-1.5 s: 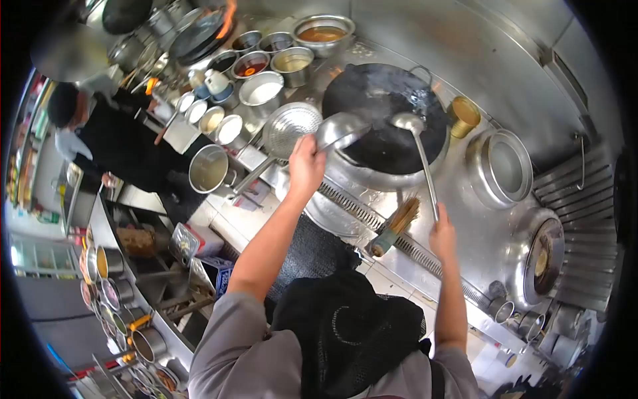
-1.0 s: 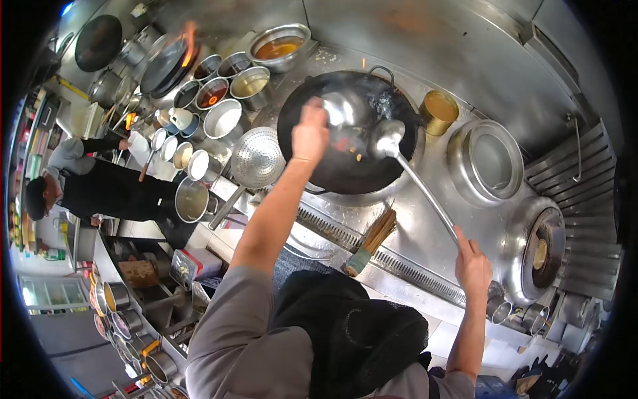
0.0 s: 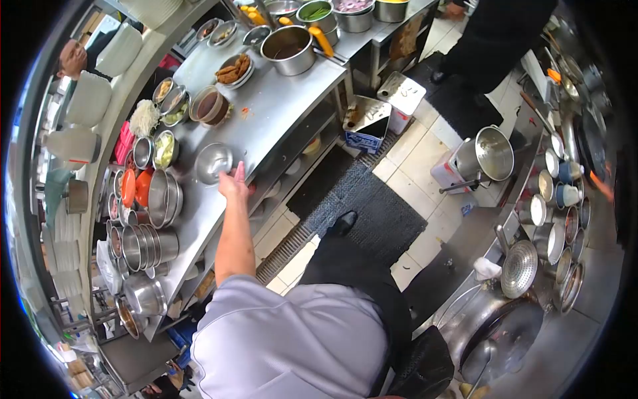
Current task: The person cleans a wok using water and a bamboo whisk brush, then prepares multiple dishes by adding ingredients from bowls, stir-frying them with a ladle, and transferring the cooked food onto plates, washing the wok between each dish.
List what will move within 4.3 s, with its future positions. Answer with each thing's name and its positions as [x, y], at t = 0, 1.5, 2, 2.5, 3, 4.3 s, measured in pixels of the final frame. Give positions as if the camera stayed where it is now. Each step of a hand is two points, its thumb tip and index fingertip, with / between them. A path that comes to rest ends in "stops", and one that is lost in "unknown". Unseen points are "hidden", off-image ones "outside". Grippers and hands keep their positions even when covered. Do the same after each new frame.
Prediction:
long-handled steel ladle: [483, 370] [219, 115] [193, 123] [198, 106] [375, 148] [489, 363]
small steel bowl: [214, 164] [183, 149] [183, 149] [183, 149] [183, 149] hidden
steel bowl for fried chicken: [234, 71] [234, 71] [234, 71] [234, 71] [234, 71] [428, 152]
plastic sauce tub: [210, 107] [206, 117] [206, 122] [202, 111] [205, 112] hidden
left hand: [224, 164]/[229, 163] [204, 125]/[209, 129] [205, 124]/[207, 128] [200, 116]/[203, 119] [225, 84]/[232, 90] [408, 152]/[410, 145]
right hand: outside/[468, 398] [257, 157]/[261, 135] [215, 148]/[221, 143] [226, 125]/[227, 125] [419, 247]/[404, 229] [466, 378]/[468, 371]

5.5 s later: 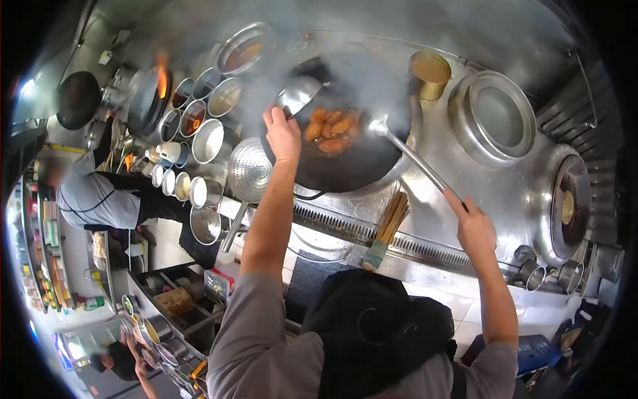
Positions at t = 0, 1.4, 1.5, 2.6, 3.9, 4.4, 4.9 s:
long-handled steel ladle: [407, 151] [401, 214] [384, 174] [346, 229] [342, 274] [352, 249] [344, 192]
black wok: [337, 125] [337, 125] [337, 125] [299, 169] [299, 228] [307, 202] [316, 133]
white cloth: [266, 222] [266, 222] [266, 222] [275, 243] [289, 289] [293, 256] [304, 198]
left hand: [293, 117]/[287, 110] [247, 261]/[245, 258] [262, 227]/[251, 222] [290, 228]/[293, 222] [297, 278]/[301, 274] [295, 235]/[299, 233] [312, 188]/[314, 186]
right hand: [466, 218]/[447, 189] [448, 264]/[443, 231] [421, 229]/[424, 203] [390, 310]/[397, 281] [395, 325]/[392, 300] [405, 313]/[405, 285] [374, 292]/[382, 270]

